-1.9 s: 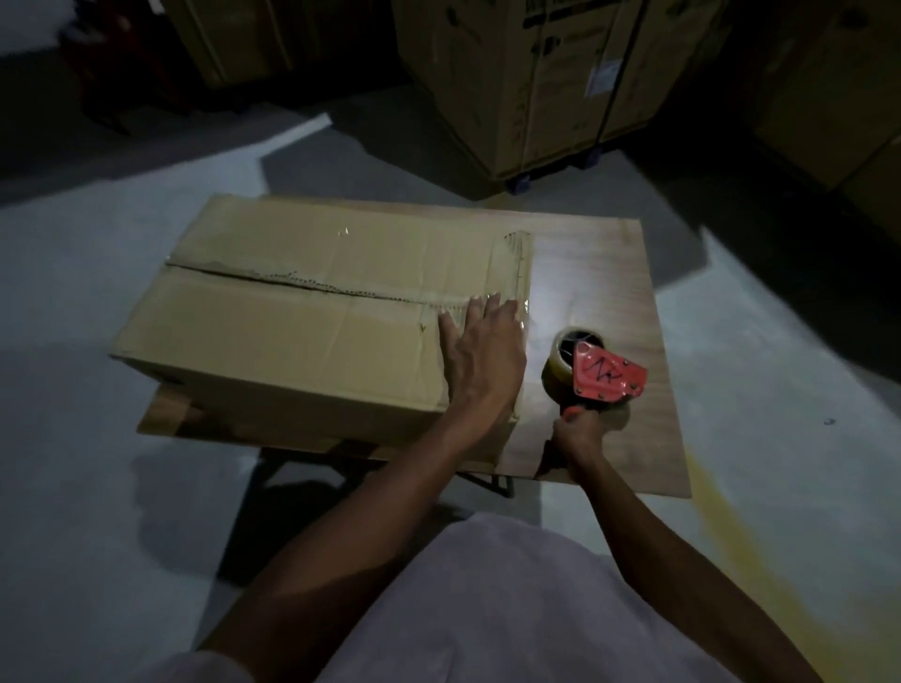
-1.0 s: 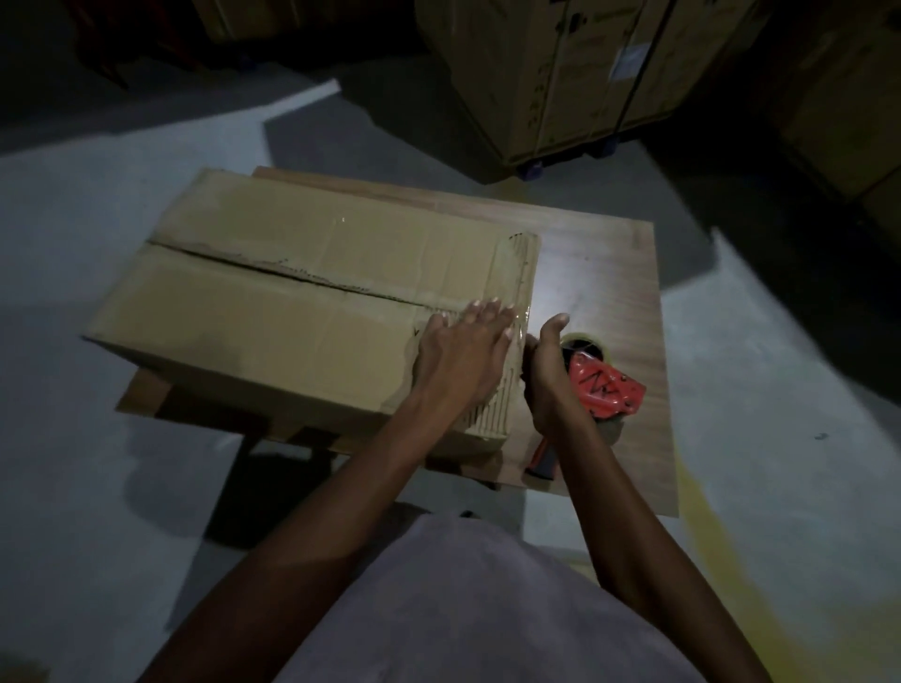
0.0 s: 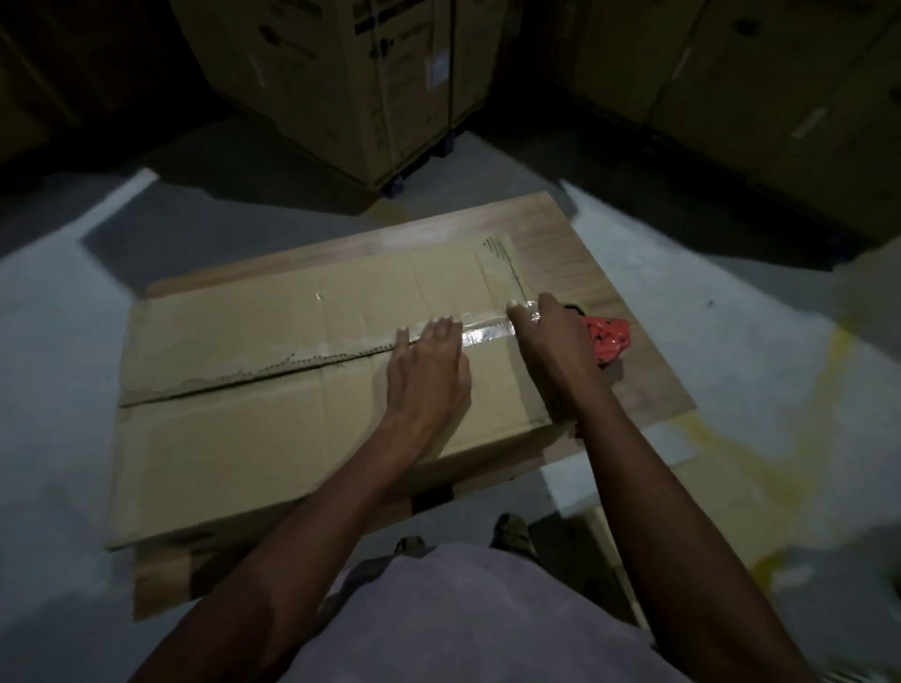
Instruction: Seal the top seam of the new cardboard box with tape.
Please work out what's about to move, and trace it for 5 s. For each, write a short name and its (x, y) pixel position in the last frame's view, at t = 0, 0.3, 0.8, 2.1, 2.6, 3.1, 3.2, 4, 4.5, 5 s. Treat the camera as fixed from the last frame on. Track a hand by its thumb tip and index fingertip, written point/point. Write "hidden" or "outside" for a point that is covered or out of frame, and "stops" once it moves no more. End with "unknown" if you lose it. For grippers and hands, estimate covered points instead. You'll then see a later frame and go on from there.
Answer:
left hand: (458, 352)/(452, 312) (461, 351)/(455, 312) (467, 339)/(455, 303) (341, 396)/(347, 344) (260, 403)/(266, 361) (193, 438)/(204, 390) (203, 437)/(207, 386) (189, 400)/(105, 402) (149, 405)/(163, 453) (168, 414)/(175, 448)
right hand: (513, 300)/(526, 321) (510, 289)/(528, 323) (526, 268)/(534, 317) (467, 332)/(466, 305) (416, 350)/(432, 325) (361, 363)/(380, 334) (326, 374)/(348, 341) (237, 416)/(263, 361) (214, 443)/(255, 364) (193, 453)/(220, 375)

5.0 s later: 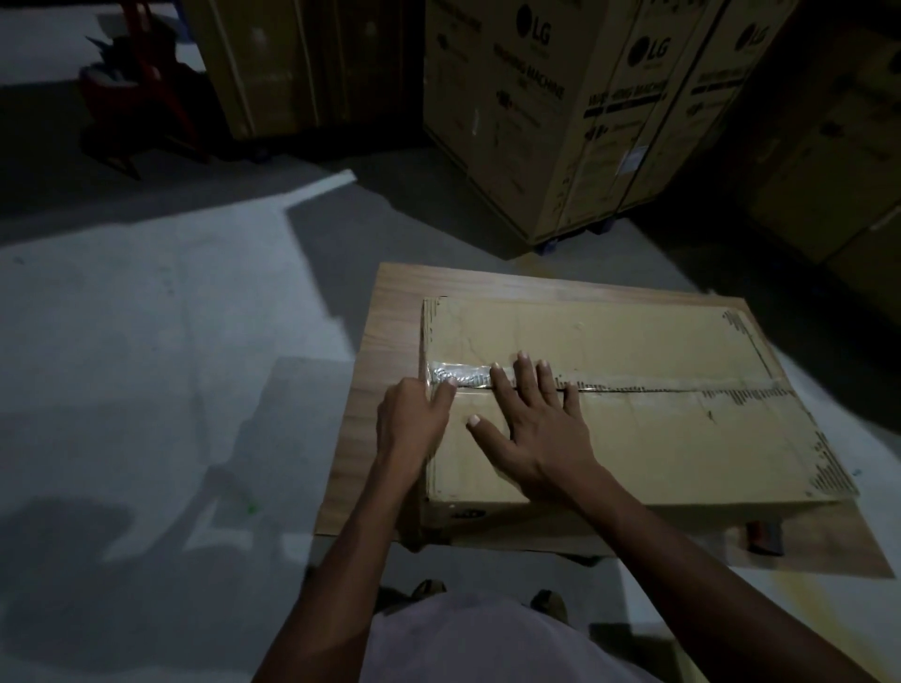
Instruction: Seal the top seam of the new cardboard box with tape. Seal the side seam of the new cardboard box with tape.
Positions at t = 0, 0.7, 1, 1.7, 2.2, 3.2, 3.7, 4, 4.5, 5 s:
red tape dispenser with tape roll: (763, 537) (763, 537) (763, 537) (763, 537) (791, 459) outside outside outside outside outside
left hand: (450, 376)/(438, 405) (455, 370)/(422, 408) (458, 398)/(437, 396) (794, 442)/(778, 427) (848, 470)/(824, 451) (806, 359)/(806, 390) (860, 327)/(834, 374) (819, 345)/(820, 363) (827, 347)/(826, 364) (824, 344)/(814, 354)
right hand: (474, 415)/(496, 360) (594, 399)/(597, 367) (618, 410)/(614, 400) outside/(896, 450) (754, 497)/(783, 502) outside outside/(899, 428) (896, 439)/(886, 412) outside/(891, 425) outside

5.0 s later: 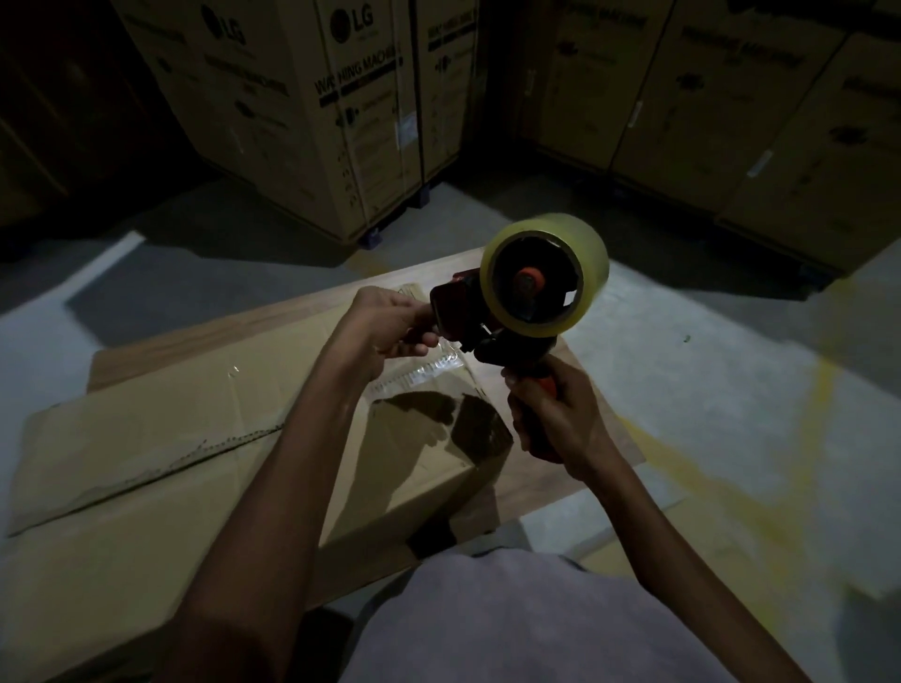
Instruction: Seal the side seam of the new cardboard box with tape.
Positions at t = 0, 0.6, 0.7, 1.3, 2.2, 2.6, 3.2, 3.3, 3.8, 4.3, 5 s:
red tape dispenser with tape roll: (518, 313) (503, 294) (499, 290) (488, 308) (484, 315) (477, 307) (492, 327) (492, 331) (492, 334) (504, 353) (504, 373)
left hand: (432, 310)/(434, 321) (426, 271)/(422, 281) (428, 268)/(425, 278) (429, 276)/(418, 282) (402, 260)/(402, 269) (411, 292)/(411, 298) (418, 288)/(413, 289) (415, 288)/(412, 288) (432, 322)/(421, 310) (436, 324)/(425, 323) (446, 340)/(442, 352)
right hand: (513, 370)/(506, 373) (494, 356)/(497, 366) (489, 352)/(493, 364) (480, 358)/(483, 377) (479, 362)/(481, 379) (481, 353)/(489, 369) (499, 379)/(505, 381) (497, 385)/(504, 386) (494, 390)/(501, 396) (503, 407)/(513, 409) (508, 438)/(516, 436)

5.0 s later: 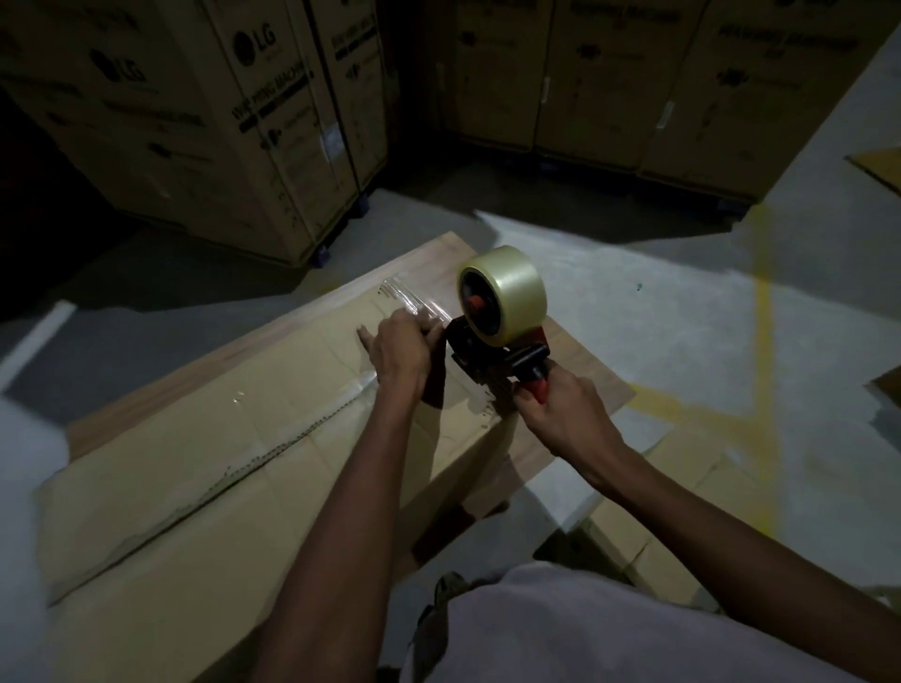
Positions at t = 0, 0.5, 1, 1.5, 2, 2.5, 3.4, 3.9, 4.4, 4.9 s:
red tape dispenser with tape roll: (500, 334) (509, 336) (524, 341) (533, 345) (552, 366) (553, 361) (570, 391) (598, 392) (587, 394) (569, 406)
left hand: (437, 319)/(434, 332) (437, 316)/(430, 333) (449, 334)/(444, 335) (452, 332)/(441, 331) (462, 341)/(450, 336) (472, 356)/(461, 343) (497, 372)/(484, 363) (504, 370)/(486, 367) (507, 370)/(486, 365) (500, 367)/(487, 368)
right hand: (519, 388)/(525, 387) (536, 394)/(541, 395) (545, 399)/(551, 403) (558, 406)/(561, 405) (573, 433)/(576, 426) (575, 435)/(576, 428) (602, 467)/(602, 463) (628, 469)/(634, 470) (632, 477)/(630, 469) (628, 485)/(629, 470)

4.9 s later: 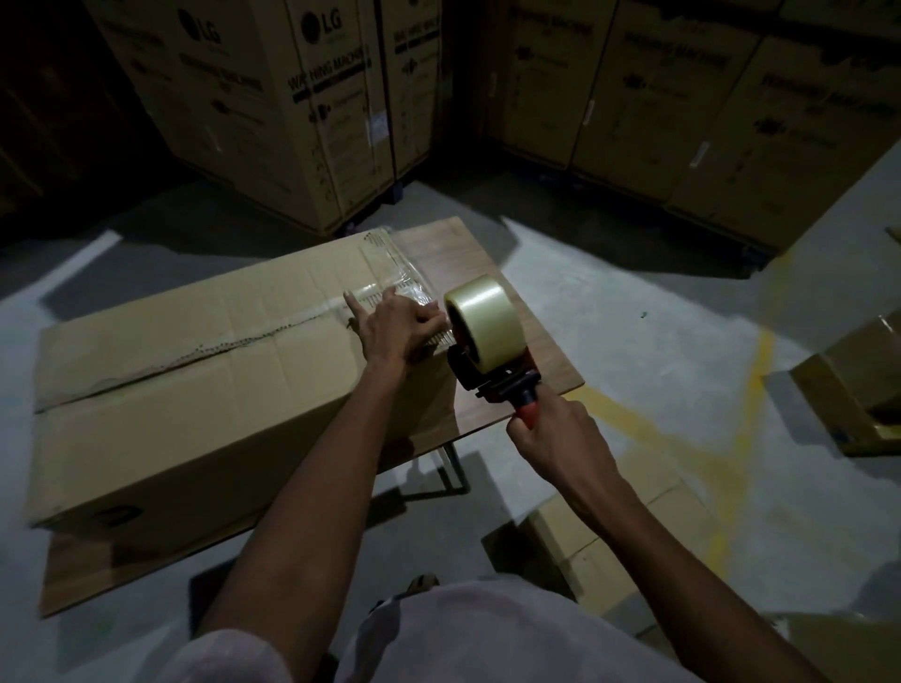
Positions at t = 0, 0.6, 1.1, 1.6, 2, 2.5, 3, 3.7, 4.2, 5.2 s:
red tape dispenser with tape roll: (493, 352) (509, 407) (535, 373) (518, 340) (502, 320) (479, 332) stops
left hand: (444, 311)/(436, 314) (438, 316)/(435, 310) (459, 347)/(438, 311) (462, 352)/(434, 315) (453, 346)/(432, 310) (453, 335)/(433, 309) (360, 252)/(360, 246) (365, 268)/(352, 248) stops
right hand: (520, 418)/(526, 407) (540, 463)/(544, 451) (518, 426)/(525, 443) (519, 380)/(520, 398) (495, 357)/(517, 363) (479, 378)/(485, 379) (438, 328)/(452, 308) (367, 218)/(405, 203) (367, 229)/(377, 220) (477, 290)/(449, 317)

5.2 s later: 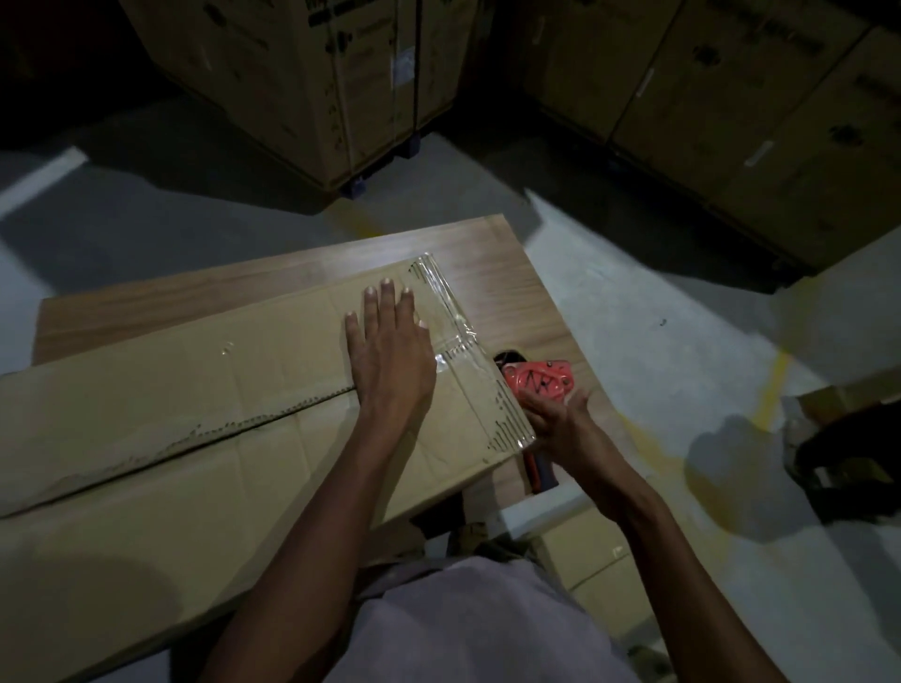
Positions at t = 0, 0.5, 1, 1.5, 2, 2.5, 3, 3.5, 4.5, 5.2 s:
long brown cardboard box: (253, 444) (253, 444) (253, 444) (253, 444) (263, 443) (276, 435) (214, 381) (205, 410) (266, 437) (240, 468)
left hand: (415, 323)/(400, 287) (417, 326)/(401, 289) (418, 321)/(399, 284) (416, 314)/(401, 283) (351, 361)/(321, 323) (256, 393)/(186, 336) (110, 381)/(21, 333) (156, 480)/(9, 487) (365, 491)/(290, 456) (452, 405)/(391, 353)
right hand: (568, 386)/(514, 392) (493, 380)/(494, 385) (424, 244)/(430, 249) (488, 371)/(499, 335) (474, 453)/(513, 439) (272, 500)/(399, 502) (270, 393)/(387, 344) (243, 492)/(306, 407) (409, 451)/(442, 384) (415, 333)/(435, 309)

